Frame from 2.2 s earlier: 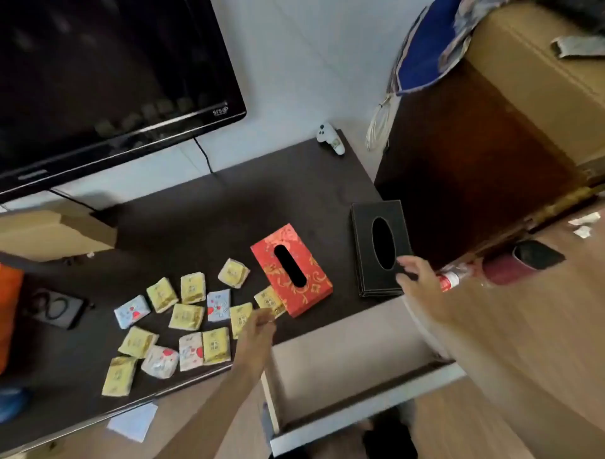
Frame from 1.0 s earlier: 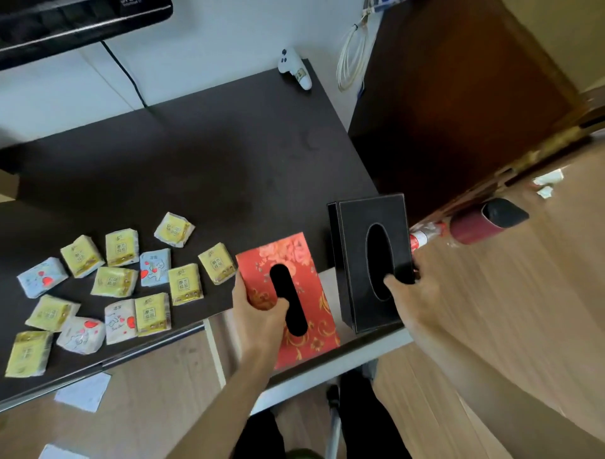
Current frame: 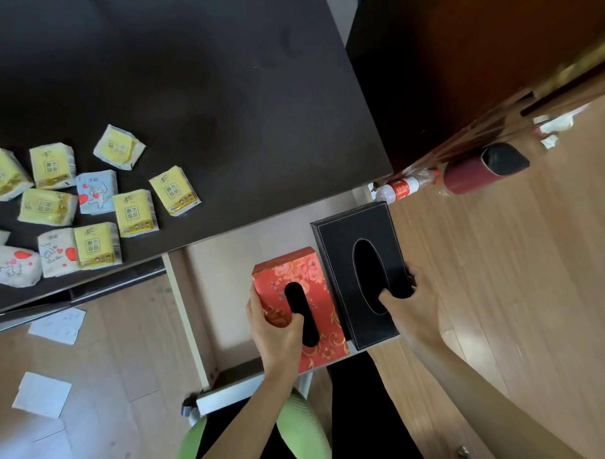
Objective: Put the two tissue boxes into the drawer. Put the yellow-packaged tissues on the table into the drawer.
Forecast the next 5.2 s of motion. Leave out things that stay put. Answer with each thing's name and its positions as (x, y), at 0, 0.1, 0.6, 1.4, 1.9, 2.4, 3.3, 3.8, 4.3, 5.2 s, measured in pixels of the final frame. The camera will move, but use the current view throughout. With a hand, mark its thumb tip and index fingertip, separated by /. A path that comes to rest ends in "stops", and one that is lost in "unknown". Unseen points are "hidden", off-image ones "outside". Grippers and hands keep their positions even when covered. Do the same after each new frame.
red patterned tissue box: (301, 310) (301, 308) (295, 298) (309, 305) (310, 304) (313, 298) stops
black tissue box: (364, 274) (361, 272) (348, 267) (359, 275) stops
yellow tissue pack: (175, 190) (175, 190) (175, 190) (175, 190) (175, 190) (175, 190) (191, 221) (245, 267) (244, 271) (253, 263)
yellow tissue pack: (135, 212) (135, 212) (135, 212) (135, 212) (135, 212) (135, 212) (145, 241) (222, 278) (222, 281) (234, 272)
left hand: (299, 307)/(256, 282) (299, 306)/(258, 280) (294, 296)/(256, 273) (295, 271)/(297, 264) (302, 281)/(297, 279) (190, 240)/(193, 248) (163, 256)/(139, 213) (233, 292)/(216, 259) (223, 295)/(215, 270) (237, 286)/(231, 258)
right hand: (379, 293)/(390, 268) (378, 288)/(384, 267) (367, 288)/(383, 261) (362, 255)/(344, 217) (349, 250)/(342, 218) (234, 212)/(224, 215) (185, 243)/(179, 202) (238, 280)/(244, 253) (248, 280)/(245, 264) (260, 269)/(252, 254)

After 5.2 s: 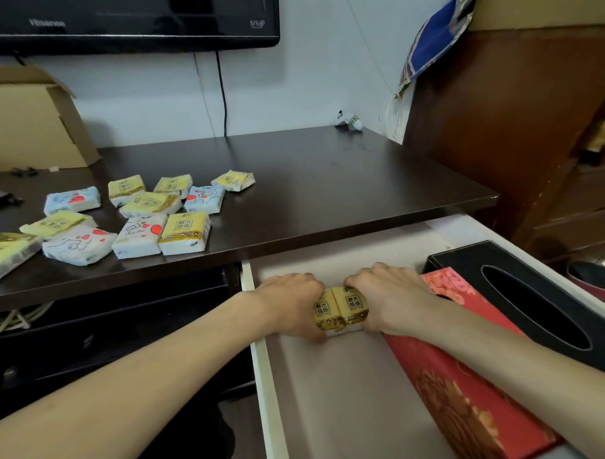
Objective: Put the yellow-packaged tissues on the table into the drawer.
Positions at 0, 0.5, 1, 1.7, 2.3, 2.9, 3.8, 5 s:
yellow tissue pack: (185, 232) (185, 232) (185, 232) (198, 222) (252, 216) (302, 230) (376, 348) (379, 352)
yellow tissue pack: (150, 203) (150, 203) (150, 203) (150, 203) (192, 229) (253, 267) (343, 367) (343, 366)
left hand: (330, 336)/(320, 300) (339, 338)/(319, 293) (183, 222)/(178, 200) (116, 200)/(121, 194) (173, 201)/(152, 188) (269, 287)/(261, 255) (362, 392)/(349, 329) (340, 366)/(329, 323)
right hand: (363, 314)/(350, 291) (362, 322)/(344, 281) (251, 233)/(245, 225) (184, 248)/(190, 209) (253, 236)/(255, 202) (297, 257)/(288, 213) (372, 380)/(354, 315) (370, 356)/(346, 306)

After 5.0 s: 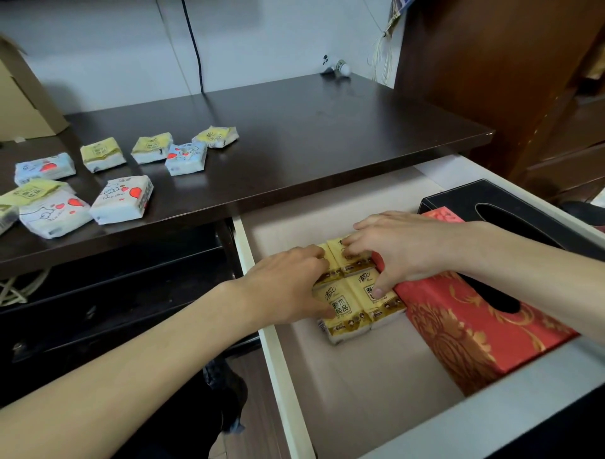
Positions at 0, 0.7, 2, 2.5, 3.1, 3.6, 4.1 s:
yellow tissue pack: (152, 147) (152, 147) (159, 106) (290, 183) (418, 330) (416, 341) (414, 350)
yellow tissue pack: (102, 154) (102, 154) (131, 125) (226, 180) (380, 352) (373, 374) (371, 371)
left hand: (339, 309)/(326, 272) (174, 177)/(174, 199) (137, 139)/(123, 118) (237, 210)/(221, 177) (390, 386)/(367, 340) (389, 399)/(371, 346) (369, 381)/(347, 314)
right hand: (367, 298)/(342, 254) (227, 155)/(227, 176) (154, 128)/(158, 100) (285, 213)/(289, 184) (433, 367)/(403, 320) unknown

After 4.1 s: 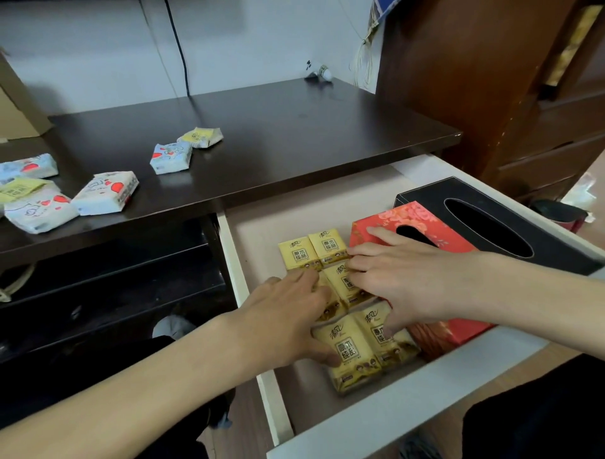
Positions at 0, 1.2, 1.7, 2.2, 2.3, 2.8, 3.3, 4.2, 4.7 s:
yellow tissue pack: (388, 333) hidden hidden hidden hidden (379, 324) stops
yellow tissue pack: (347, 352) hidden hidden hidden hidden (338, 339) stops
yellow tissue pack: (19, 189) (19, 189) (5, 191) (75, 135) (122, 131) (281, 154) (286, 159) (314, 168) (328, 230)
yellow tissue pack: hidden outside outside outside outside (225, 158) (240, 166) (256, 173) (306, 242)
left hand: (344, 360)/(325, 301) outside outside outside outside (224, 127)/(205, 145) (245, 189)/(234, 160) (277, 200)/(261, 154) (324, 269)/(297, 230)
right hand: (384, 338)/(364, 292) (29, 183)/(7, 179) (4, 202)/(10, 178) (63, 139)/(59, 96) (114, 139)/(109, 99) (275, 153)/(277, 141) (291, 172)/(284, 144) (320, 191)/(304, 144) (335, 251)/(316, 207)

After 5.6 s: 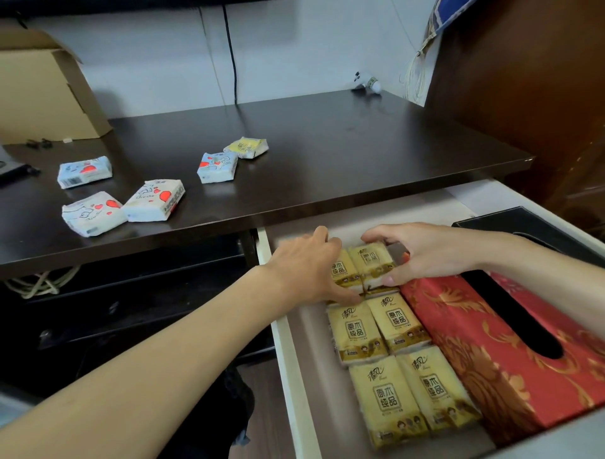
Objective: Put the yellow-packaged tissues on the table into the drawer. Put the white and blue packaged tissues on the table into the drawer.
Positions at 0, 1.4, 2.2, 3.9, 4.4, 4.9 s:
white tissue pack with hearts: (94, 213) (94, 213) (99, 212) (361, 328) (355, 318) (355, 318)
white tissue pack with hearts: (154, 200) (154, 200) (153, 199) (407, 314) (401, 311) (401, 311)
left hand: (363, 298)/(334, 253) (180, 179)/(187, 176) (115, 222)/(90, 189) (375, 353)/(364, 294) (332, 265)/(314, 259) (118, 166)/(115, 150)
right hand: (378, 277)/(360, 231) (271, 151)/(256, 150) (140, 218)/(144, 182) (410, 334)/(383, 285) (348, 219)/(342, 226) (214, 178)/(212, 157)

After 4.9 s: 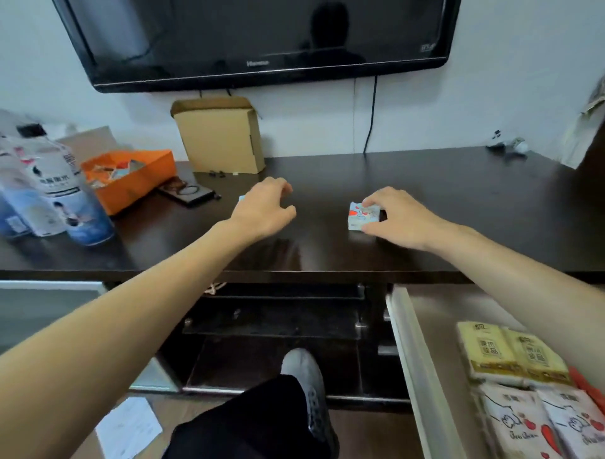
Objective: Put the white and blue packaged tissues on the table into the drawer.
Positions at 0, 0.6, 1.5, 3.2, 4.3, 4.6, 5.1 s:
yellow tissue pack: (386, 199) (386, 199) (386, 199) (386, 199) (381, 198) (419, 222) (527, 332)
blue tissue pack with hearts: (242, 199) (273, 216) (299, 225) outside outside stops
blue tissue pack with hearts: (363, 216) (360, 223) (359, 224) outside outside stops
left hand: (292, 208)/(289, 193) (281, 231)/(277, 215) (308, 232)/(296, 220) outside (434, 281)/(430, 284) (443, 326)/(439, 326) (472, 345)/(463, 347)
right hand: (365, 228)/(363, 209) (355, 234)/(353, 218) (347, 235)/(351, 219) outside (388, 215)/(388, 206) (431, 226)/(438, 231) (520, 345)/(554, 350)

